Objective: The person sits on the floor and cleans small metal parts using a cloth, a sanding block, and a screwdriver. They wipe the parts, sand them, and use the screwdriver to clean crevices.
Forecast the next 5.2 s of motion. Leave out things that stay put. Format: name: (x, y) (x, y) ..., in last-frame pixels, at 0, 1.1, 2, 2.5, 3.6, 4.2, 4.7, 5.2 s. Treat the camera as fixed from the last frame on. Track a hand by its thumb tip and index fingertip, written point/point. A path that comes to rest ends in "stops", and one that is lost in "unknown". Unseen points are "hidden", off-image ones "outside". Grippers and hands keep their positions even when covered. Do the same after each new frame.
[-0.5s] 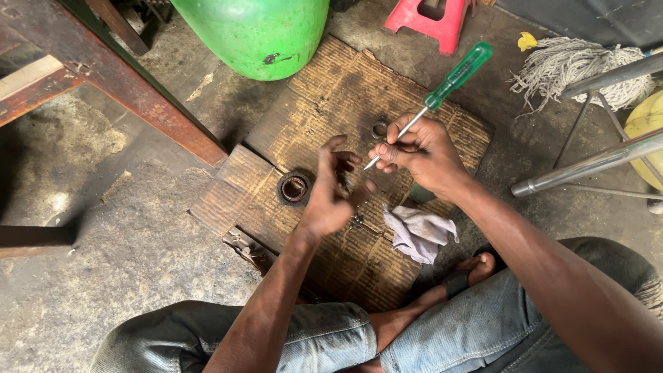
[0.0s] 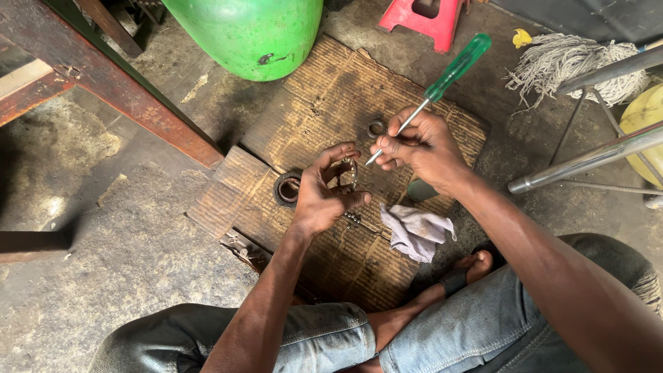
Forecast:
green-handled screwdriver: (433, 95) (428, 93) (424, 95) (412, 107) (417, 109) (421, 109) (377, 153) (383, 159)
metal ball bearing cage ring: (345, 176) (353, 181) (349, 179) (347, 177) (348, 175) (354, 174) (331, 171) (327, 175)
left hand: (370, 198)/(357, 152) (368, 206)/(370, 166) (369, 198)/(365, 164) (368, 195)/(364, 161) (368, 193)/(362, 160) (371, 190)/(364, 152) (357, 187)/(333, 154) (349, 188)/(333, 158)
right hand: (383, 141)/(389, 135) (380, 143)/(391, 136) (376, 148)/(383, 140) (369, 159)/(374, 154) (369, 160)/(378, 154) (371, 162)/(384, 158) (401, 197)/(399, 188) (405, 227)/(389, 210)

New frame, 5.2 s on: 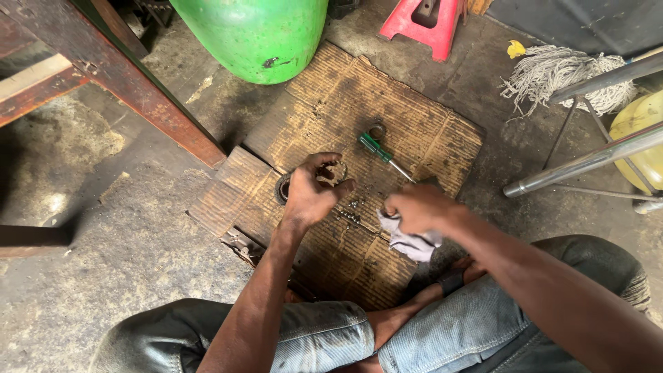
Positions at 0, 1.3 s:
pale lavender cloth: (411, 236) (384, 205)
left hand: (354, 185)/(339, 156) (374, 213)/(367, 141)
right hand: (407, 225)/(392, 209) (376, 213)/(368, 197)

